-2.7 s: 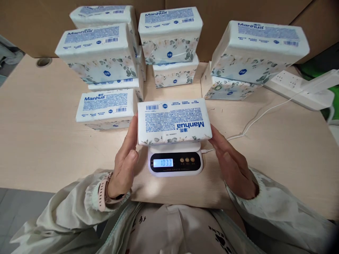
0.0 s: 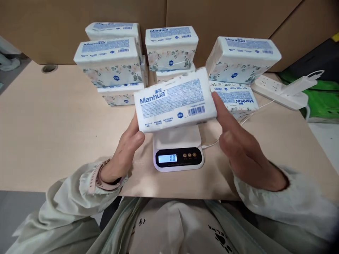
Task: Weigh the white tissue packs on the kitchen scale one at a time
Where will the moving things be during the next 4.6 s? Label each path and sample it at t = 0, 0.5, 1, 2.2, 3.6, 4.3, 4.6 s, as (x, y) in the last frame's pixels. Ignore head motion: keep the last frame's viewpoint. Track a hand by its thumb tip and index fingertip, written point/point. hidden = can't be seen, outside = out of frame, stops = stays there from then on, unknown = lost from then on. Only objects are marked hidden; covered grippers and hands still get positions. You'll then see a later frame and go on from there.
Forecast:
white Manhua tissue pack: (175, 101) (179, 114) (259, 82) stops
white Manhua tissue pack: (110, 61) (110, 61) (110, 61) (110, 61) (110, 61) (178, 113) (181, 116)
left hand: (144, 133)/(154, 102) (150, 136)/(155, 107) (141, 135)/(144, 108) (142, 136)/(146, 110) (58, 64)/(96, 52) unknown
right hand: (219, 137)/(212, 88) (213, 136)/(214, 109) (216, 143)/(216, 116) (212, 144)/(212, 117) unknown

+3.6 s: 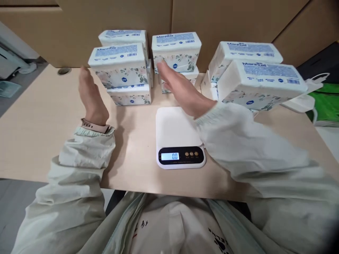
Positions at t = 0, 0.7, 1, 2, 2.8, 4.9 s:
white Manhua tissue pack: (119, 65) (180, 111) (133, 92) stops
white Manhua tissue pack: (130, 95) (130, 95) (130, 95) (130, 95) (130, 95) (188, 115)

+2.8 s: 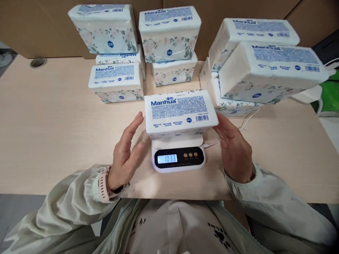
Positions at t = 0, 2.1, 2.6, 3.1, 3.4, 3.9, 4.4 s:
white Manhua tissue pack: (117, 83) (186, 116) stops
left hand: (145, 144)/(143, 115) (144, 147)/(154, 123) (119, 130)/(118, 133) (126, 106)/(133, 98) (116, 122)/(137, 108) (115, 123)/(136, 109) (118, 123)/(137, 109)
right hand: (228, 138)/(222, 115) (224, 131)/(217, 98) (223, 137)/(230, 107) unknown

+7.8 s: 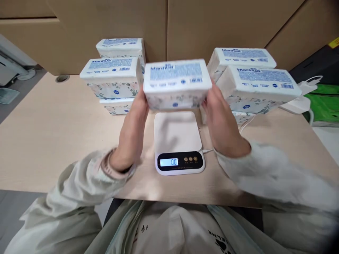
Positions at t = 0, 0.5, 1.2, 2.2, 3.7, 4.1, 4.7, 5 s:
white Manhua tissue pack: (176, 84) (179, 119) (179, 119) (179, 119) (175, 94) (173, 91) stops
white Manhua tissue pack: (177, 81) (177, 81) (177, 81) (177, 81) (177, 81) (178, 79) (185, 69) (180, 122)
left hand: (150, 96)/(168, 82) (137, 141)/(143, 121) (132, 138)/(141, 120) (135, 136)/(146, 119) (163, 81)/(155, 74) unknown
right hand: (208, 84)/(196, 68) (221, 144)/(221, 119) (226, 143)/(219, 123) (216, 146)/(212, 124) (188, 87)/(190, 75) unknown

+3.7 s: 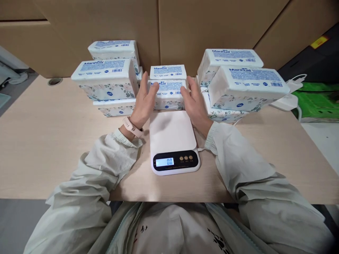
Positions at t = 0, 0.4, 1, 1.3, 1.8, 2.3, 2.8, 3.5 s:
white Manhua tissue pack: (168, 72) (169, 72) (173, 72) (173, 121) (177, 64) stops

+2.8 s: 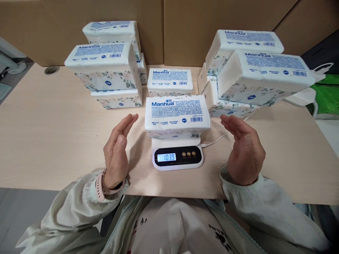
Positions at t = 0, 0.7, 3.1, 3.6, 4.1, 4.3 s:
white Manhua tissue pack: (102, 66) (102, 66) (106, 64) (176, 116) stops
left hand: (123, 136)/(130, 117) (126, 132)/(133, 116) (45, 62)/(98, 67) (141, 140)/(147, 113) (128, 129)/(137, 112) (126, 129)/(137, 112)

